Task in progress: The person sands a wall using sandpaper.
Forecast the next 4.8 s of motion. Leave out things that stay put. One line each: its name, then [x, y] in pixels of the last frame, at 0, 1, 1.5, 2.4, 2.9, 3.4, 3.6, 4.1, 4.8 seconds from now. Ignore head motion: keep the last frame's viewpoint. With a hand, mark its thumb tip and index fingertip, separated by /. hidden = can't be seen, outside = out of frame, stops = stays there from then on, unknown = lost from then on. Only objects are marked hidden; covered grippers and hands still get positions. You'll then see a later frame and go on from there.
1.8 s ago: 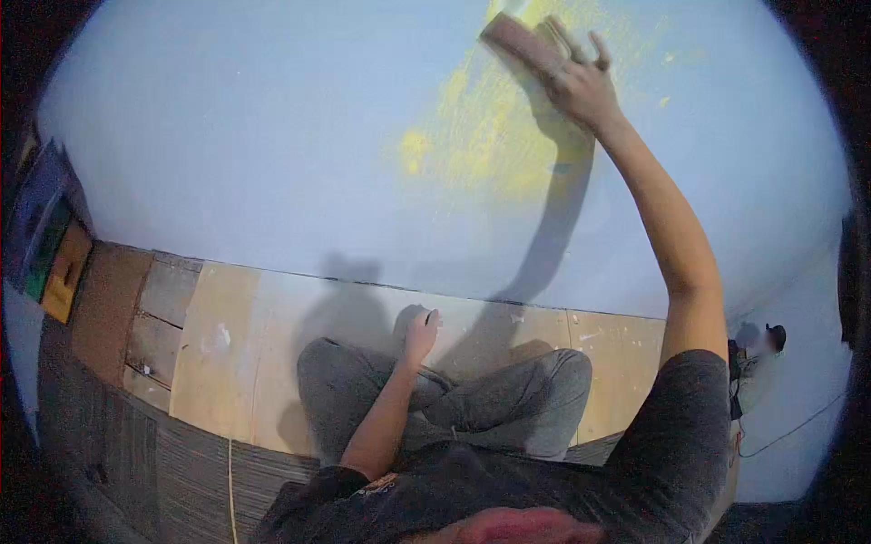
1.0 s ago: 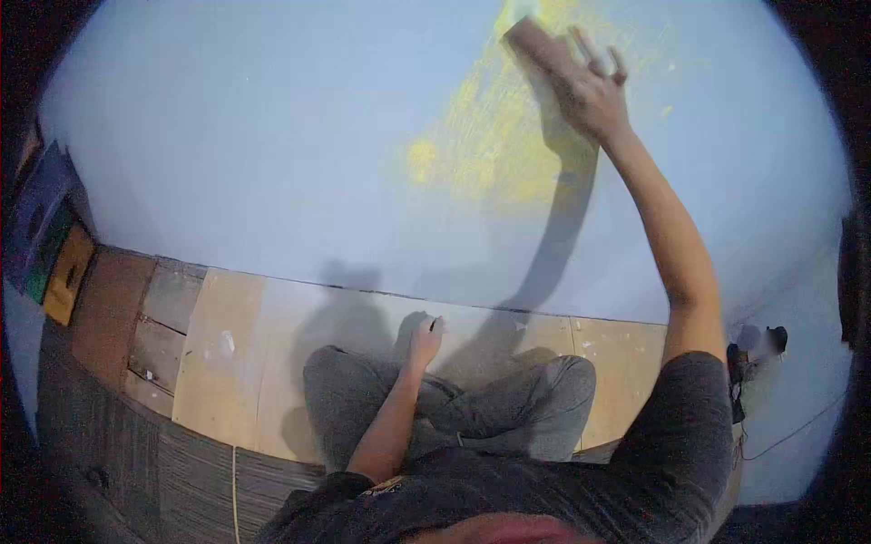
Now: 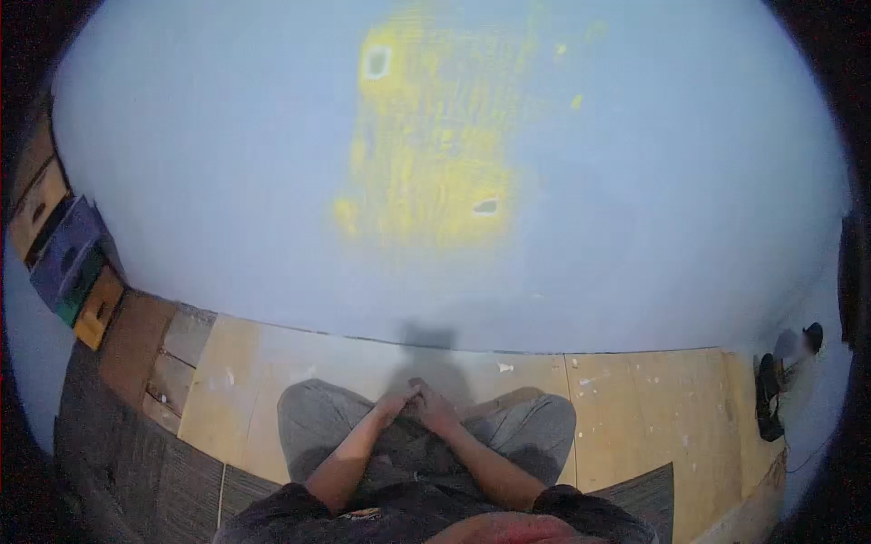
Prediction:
folded reddish-brown sandpaper: [416, 392] [406, 400] [402, 397] [389, 364] [389, 45] [384, 63] [374, 203] [379, 214] outside
left hand: [419, 386]/[422, 390] [411, 389]/[414, 390] [403, 383]/[406, 387] [387, 358]/[402, 355] [359, 345]/[382, 340] [369, 350]/[390, 348] [364, 354]/[384, 353] [368, 358]/[387, 356] [374, 357]/[391, 357]
right hand: [415, 396]/[416, 380] [409, 417]/[406, 398] [397, 409]/[397, 395] [402, 378]/[388, 358] [407, 94]/[381, 64] [400, 123]/[371, 95] [400, 201]/[360, 193] [410, 201]/[371, 196] [418, 50]/[398, 18]

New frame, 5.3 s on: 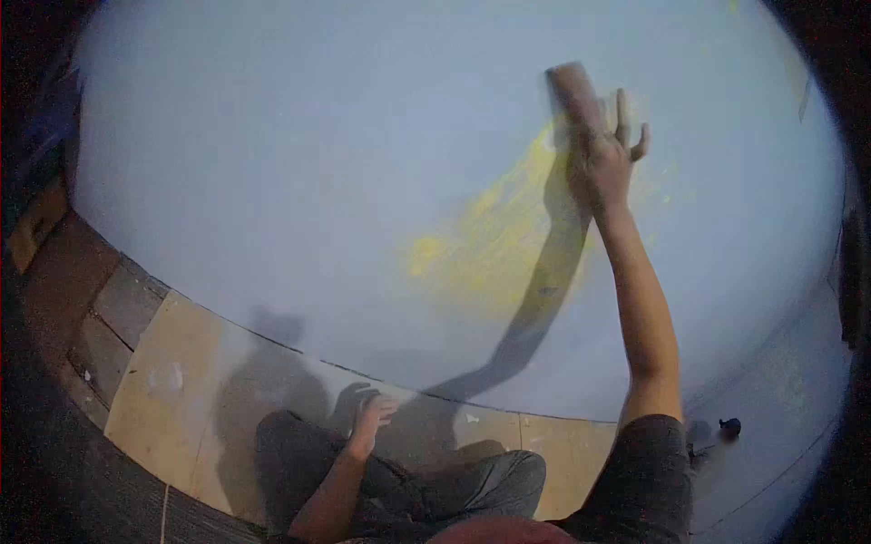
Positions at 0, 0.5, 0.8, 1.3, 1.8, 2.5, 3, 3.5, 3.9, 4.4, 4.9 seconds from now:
folded reddish-brown sandpaper: [578, 98] [421, 399] [430, 423] [424, 421] [411, 423] [417, 424] [412, 431] [403, 432] [404, 439] [412, 437] [516, 265]
left hand: [374, 399]/[386, 397] [356, 386]/[367, 387] [392, 408]/[388, 407] [407, 414]/[402, 421] [408, 419]/[404, 422] [403, 421]/[396, 420] [410, 424]/[409, 427] [402, 428]/[402, 429] [404, 441]/[399, 432] [403, 435]/[394, 429] [386, 412]/[388, 412]
right hand: [564, 153]/[565, 115] [430, 418]/[423, 396] [442, 430]/[429, 421] [447, 420]/[434, 420] [424, 424]/[414, 421] [439, 422]/[426, 424] [416, 429]/[405, 430] [412, 438]/[405, 434] [411, 444]/[407, 436] [422, 440]/[410, 437] [523, 287]/[517, 255]

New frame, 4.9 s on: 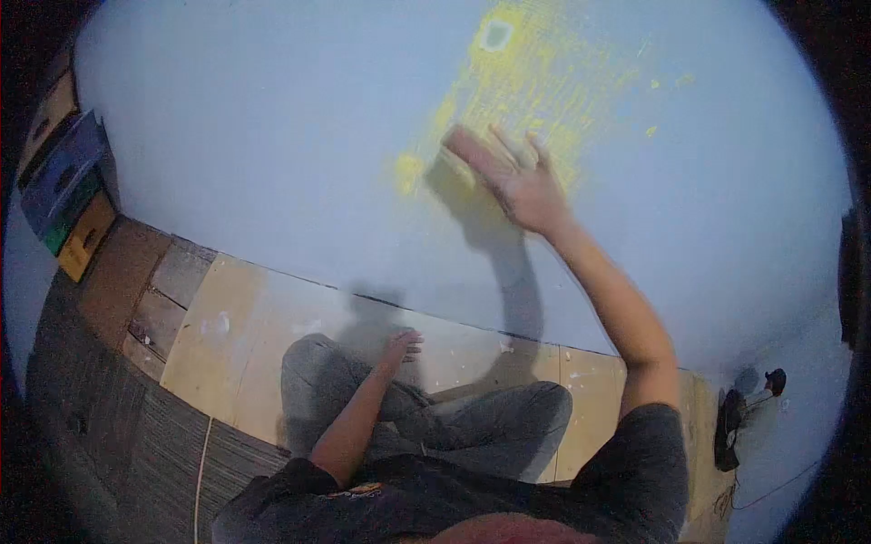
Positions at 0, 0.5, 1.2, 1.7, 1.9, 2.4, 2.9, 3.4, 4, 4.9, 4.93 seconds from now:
folded reddish-brown sandpaper: [475, 154] [464, 149] outside [470, 72] [514, 1] [480, 94] [426, 247] [430, 352] [429, 347] [464, 364] [463, 362]
left hand: [411, 333]/[416, 335] [403, 324]/[413, 327] [399, 319]/[409, 319] [397, 317]/[406, 320] [402, 315]/[407, 317] [396, 317]/[402, 320] [396, 323]/[399, 326] [417, 349]/[408, 349] [434, 343]/[434, 344] [476, 367]/[467, 362] [480, 367]/[470, 362]
right hand: [492, 177]/[470, 142] [490, 158]/[461, 138] [517, 33]/[500, 4] [496, 101]/[471, 71] [508, 39]/[498, 7] [502, 118]/[476, 87] [437, 265]/[420, 237] [430, 359]/[428, 354] [430, 337]/[419, 343] [476, 361]/[470, 363] [476, 360]/[471, 364]

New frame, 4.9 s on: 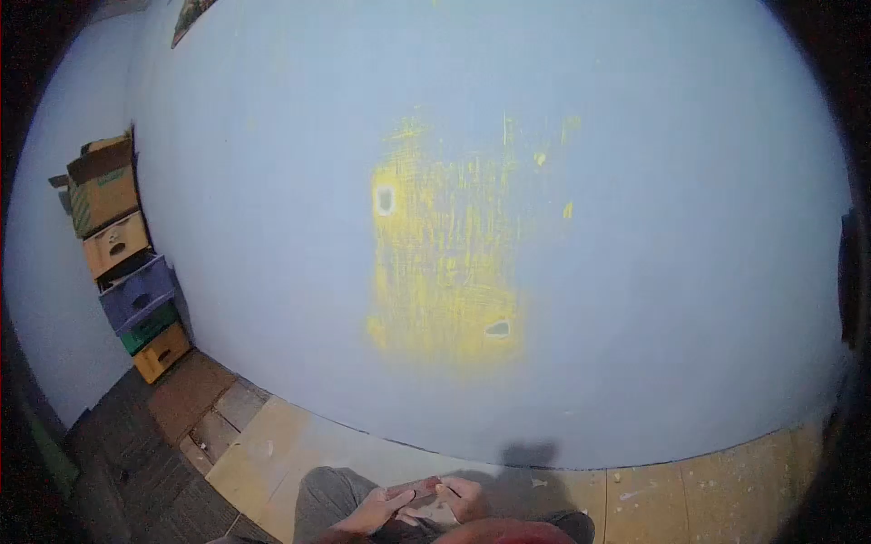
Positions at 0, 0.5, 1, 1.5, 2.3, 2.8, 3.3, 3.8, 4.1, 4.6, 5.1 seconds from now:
folded reddish-brown sandpaper: [416, 488] [377, 441] [330, 183] [354, 184] [385, 225] [349, 195] [343, 185] [364, 240] [312, 184] [329, 206] [341, 192]
left hand: [417, 491]/[422, 489] [380, 451]/[384, 437] [328, 211]/[346, 182] [372, 206]/[359, 178] [369, 237]/[362, 207] [355, 217]/[349, 188] [368, 219]/[374, 190] [365, 264]/[373, 229] [330, 204]/[320, 171] [334, 222]/[336, 198] [346, 208]/[343, 198]
right hand: [437, 489]/[438, 493] [461, 484]/[469, 477] [447, 499]/[458, 490] [444, 506]/[452, 496] [447, 503]/[458, 491] [440, 506]/[448, 493] [437, 508]/[446, 495] [442, 506]/[452, 488] [438, 508]/[448, 489] stops

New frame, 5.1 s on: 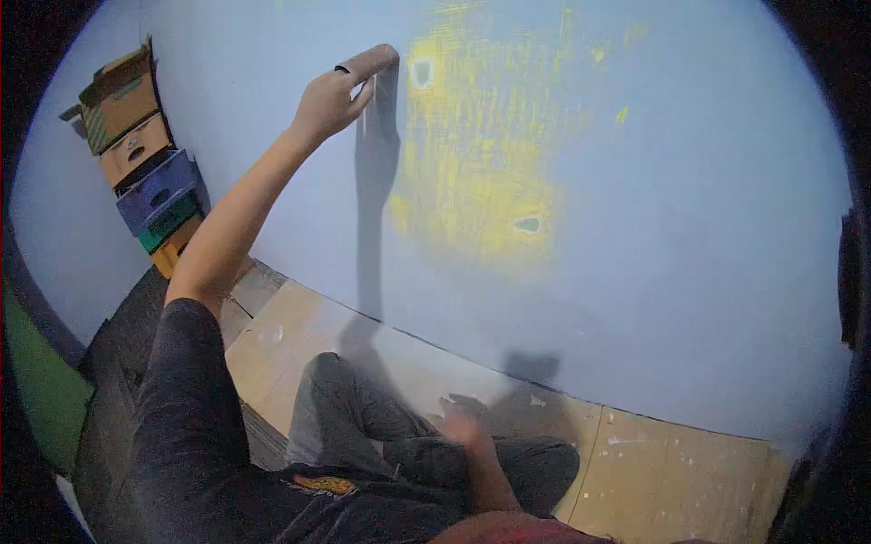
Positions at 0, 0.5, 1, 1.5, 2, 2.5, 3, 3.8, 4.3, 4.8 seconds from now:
folded reddish-brown sandpaper: [367, 64] [380, 39] [357, 75] [379, 135] [390, 134] [398, 63] [365, 89] [445, 398] [444, 396] [433, 388]
left hand: [372, 80]/[370, 71] [366, 66]/[366, 63] [352, 95]/[380, 63] [370, 143]/[395, 108] [384, 152]/[399, 117] [394, 92]/[407, 50] [366, 116]/[387, 76] [436, 408]/[441, 399] [429, 396]/[442, 393] [417, 379]/[432, 380]
right hand: [432, 417]/[443, 399] [434, 413]/[446, 394] [431, 415]/[444, 396] [429, 418]/[439, 400] [437, 418]/[449, 395] [443, 419]/[455, 398] [445, 422]/[458, 403] [454, 403]/[464, 394] [448, 397]/[457, 396] [430, 398]/[430, 391]

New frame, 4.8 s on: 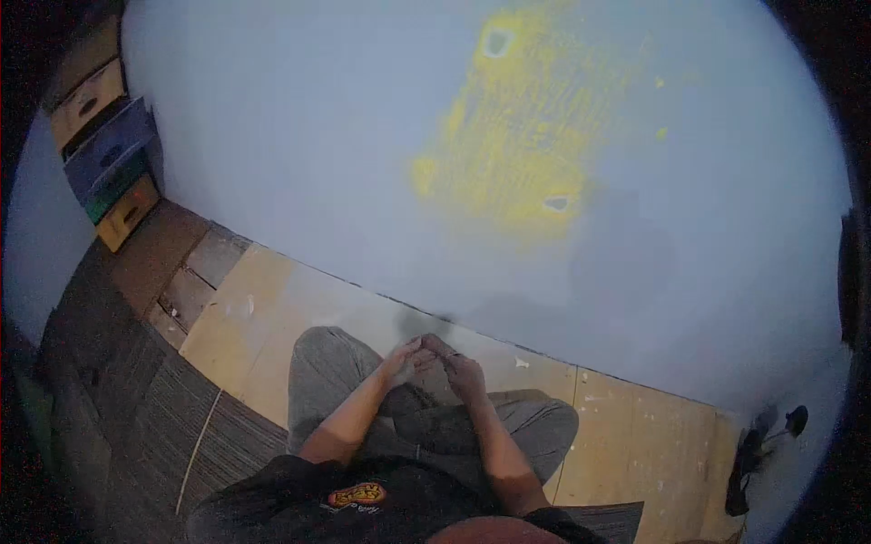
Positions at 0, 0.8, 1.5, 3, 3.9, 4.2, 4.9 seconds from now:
folded reddish-brown sandpaper: [440, 348] [431, 342] [444, 348] [455, 349] [462, 351] [465, 349] [436, 360]
left hand: [420, 341]/[432, 340] [423, 347]/[436, 345] [443, 354]/[445, 350] [450, 356]/[460, 357] [455, 357]/[464, 363] [455, 354]/[458, 355] [433, 365]/[451, 360]
right hand: [442, 359]/[439, 351] [426, 356]/[429, 332] [440, 353]/[440, 339] [457, 358]/[465, 369] [465, 372]/[468, 372] [460, 373]/[464, 370] [445, 360]/[430, 356]

